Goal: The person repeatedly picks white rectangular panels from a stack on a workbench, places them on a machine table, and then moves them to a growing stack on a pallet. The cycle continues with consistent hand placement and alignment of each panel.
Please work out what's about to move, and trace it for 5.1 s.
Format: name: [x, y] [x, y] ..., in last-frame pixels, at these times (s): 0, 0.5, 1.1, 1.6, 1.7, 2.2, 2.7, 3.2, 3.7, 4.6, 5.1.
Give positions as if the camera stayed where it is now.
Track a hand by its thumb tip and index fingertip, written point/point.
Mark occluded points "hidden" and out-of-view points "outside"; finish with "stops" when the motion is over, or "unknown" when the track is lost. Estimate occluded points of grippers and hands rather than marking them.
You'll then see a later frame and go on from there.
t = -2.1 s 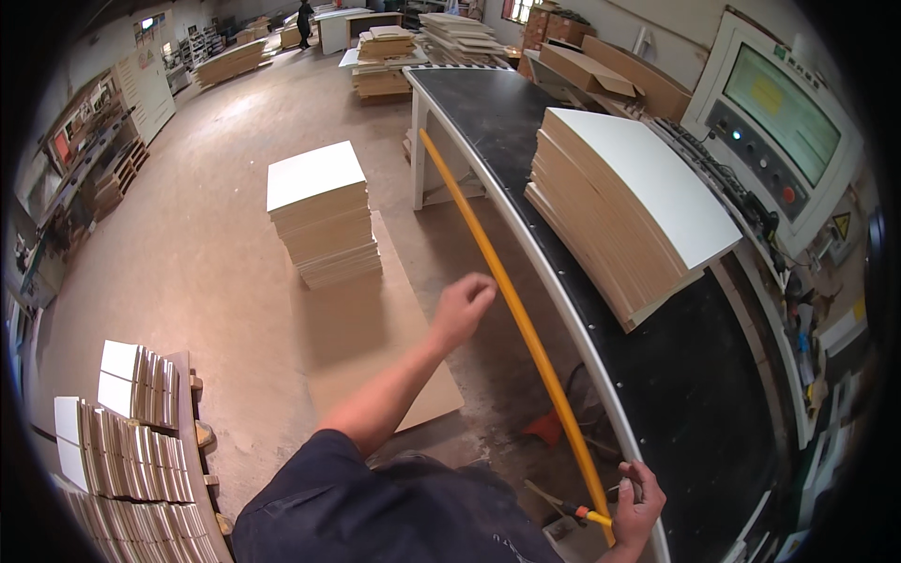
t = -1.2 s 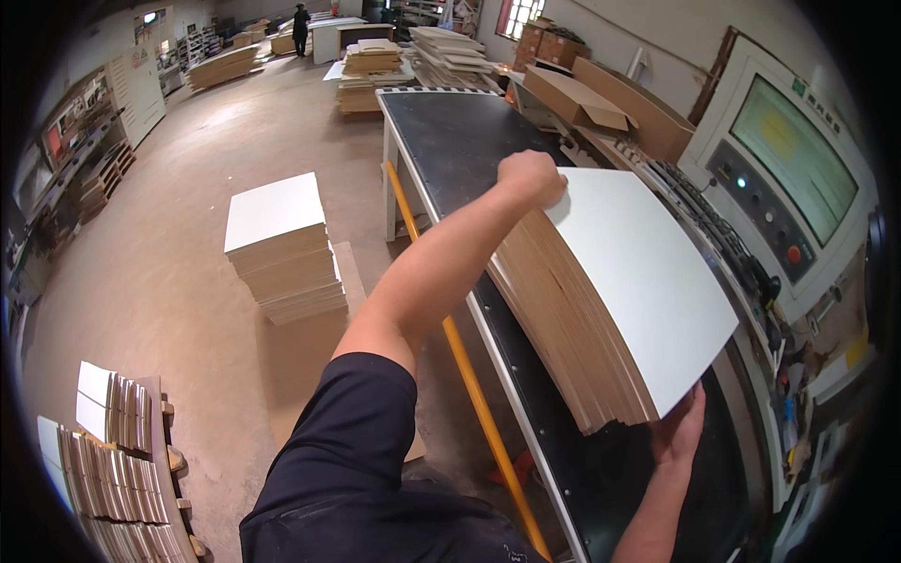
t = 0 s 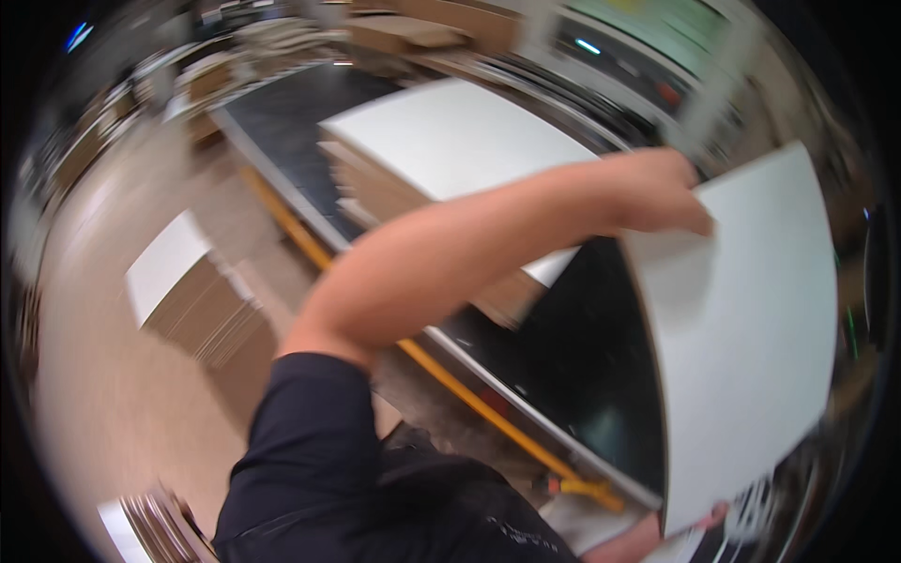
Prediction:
plain white panel: [743, 331] [742, 539] [721, 560] outside [727, 559] [741, 520] [745, 438] [738, 382] stops
white panel with a groove: hidden [773, 421] [773, 421] [750, 394] [739, 385] [698, 343] [662, 383] [620, 396] [618, 394] [608, 395] [608, 386]
left hand: [700, 233]/[681, 224] [721, 508]/[715, 505] [738, 494]/[723, 496] [735, 382]/[734, 366] [730, 380]/[731, 361] [699, 357]/[699, 328] [628, 392]/[637, 357] [582, 380]/[585, 370] [586, 385]/[585, 372] [585, 382]/[586, 367] [593, 383]/[597, 364]

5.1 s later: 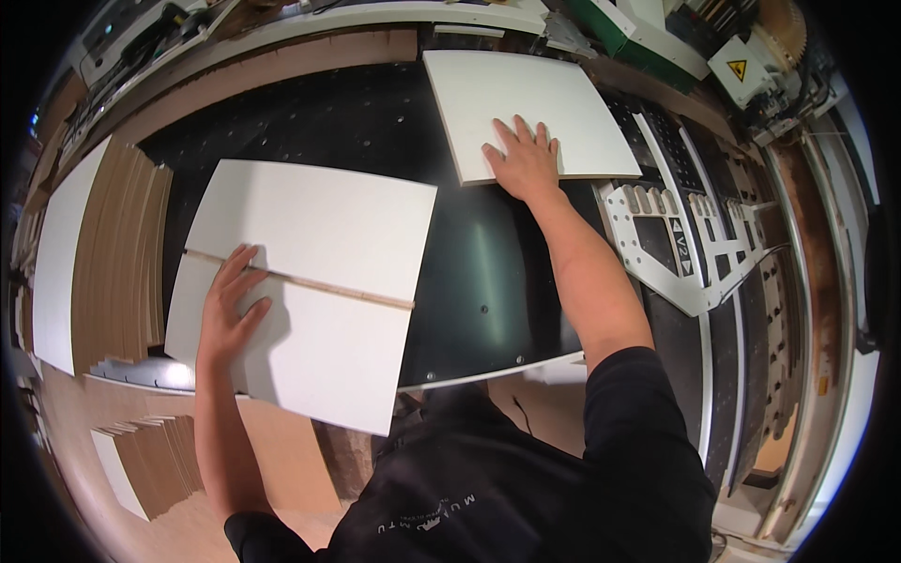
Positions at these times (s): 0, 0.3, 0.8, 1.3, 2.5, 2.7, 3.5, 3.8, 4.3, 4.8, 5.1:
plain white panel: [524, 110] [529, 113] [528, 108] [523, 101] [524, 106] [523, 104] [634, 169] [634, 169] hidden hidden hidden
white panel with a groove: [298, 284] [302, 277] [304, 276] [315, 269] [324, 250] [324, 250] [342, 332] [351, 461] outside outside outside
left hand: [265, 307]/[261, 279] [270, 301]/[267, 272] [270, 298]/[269, 269] [255, 321]/[235, 296] [291, 429]/[293, 424] [234, 392]/[222, 378] [263, 409]/[228, 390] [276, 494]/[250, 490] outside outside/[466, 562] outside
right hand: [487, 150]/[499, 122] [491, 152]/[509, 127] [494, 137]/[511, 116] [507, 123]/[521, 103] [508, 134]/[523, 113] [506, 133]/[522, 113] [492, 344]/[507, 298] [528, 446]/[489, 425] outside/[330, 553] outside outside

